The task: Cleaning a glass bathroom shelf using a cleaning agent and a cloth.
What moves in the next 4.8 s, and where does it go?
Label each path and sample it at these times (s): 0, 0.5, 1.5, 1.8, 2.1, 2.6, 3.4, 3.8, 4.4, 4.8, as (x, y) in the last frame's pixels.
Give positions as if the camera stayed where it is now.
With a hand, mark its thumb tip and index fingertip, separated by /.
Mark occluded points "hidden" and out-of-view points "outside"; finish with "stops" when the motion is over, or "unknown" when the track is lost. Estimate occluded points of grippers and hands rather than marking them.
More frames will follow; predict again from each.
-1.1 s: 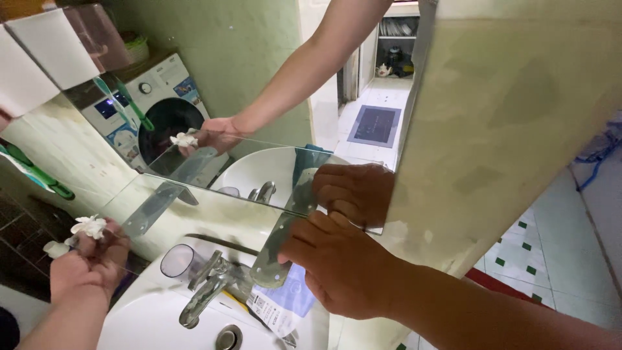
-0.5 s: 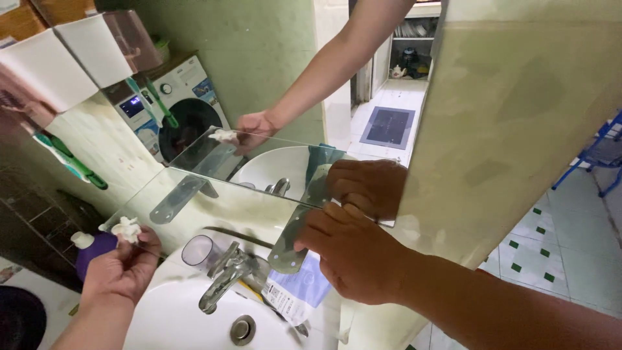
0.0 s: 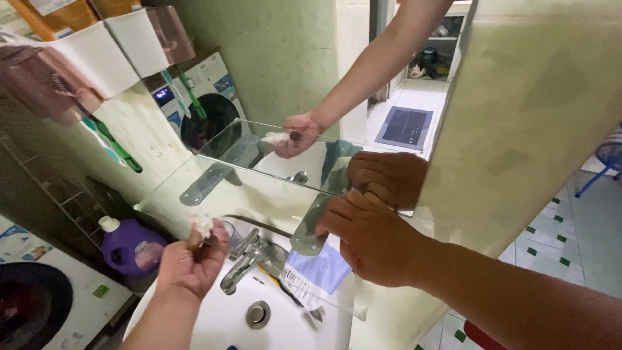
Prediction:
crumpled white tissue: (202, 225) (248, 236) (211, 223) (180, 219) (156, 210) (151, 201) (173, 221) (216, 236) (253, 250) (278, 218)
left hand: (196, 224)/(204, 218) (243, 234)/(253, 230) (205, 223)/(213, 218) (171, 219)/(179, 215) (155, 217)/(156, 209) (147, 207)/(154, 202) (177, 227)/(175, 218) (213, 241)/(215, 232) (250, 260)/(253, 248) (277, 229)/(273, 218)
right hand: (347, 243)/(322, 235) (347, 246)/(323, 241) (346, 246)/(322, 238) (348, 249)/(323, 238) (347, 253)/(322, 237) (324, 228)/(297, 215) (334, 221)/(309, 205) (341, 238)/(307, 226) (338, 233)/(315, 223) (340, 235)/(316, 224)

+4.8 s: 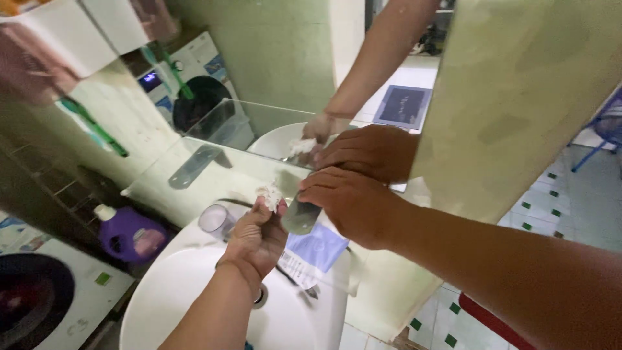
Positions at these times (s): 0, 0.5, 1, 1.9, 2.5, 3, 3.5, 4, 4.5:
crumpled white tissue: (269, 197) (242, 173) (208, 181) (136, 211) (137, 193) (206, 209) (284, 239) (332, 223) (366, 201)
left hand: (269, 208)/(265, 198) (240, 178)/(240, 167) (205, 186)/(206, 177) (132, 218)/(129, 208) (138, 202)/(142, 192) (207, 223)/(201, 207) (283, 258)/(288, 237) (331, 249)/(328, 230) (369, 213)/(365, 196)
right hand: (329, 208)/(305, 198) (326, 213)/(301, 200) (328, 210)/(301, 199) (327, 208)/(305, 200) (323, 203)/(301, 198) (336, 210)/(306, 200) (380, 229)/(357, 224) (438, 252)/(416, 244) (480, 274)/(459, 271)

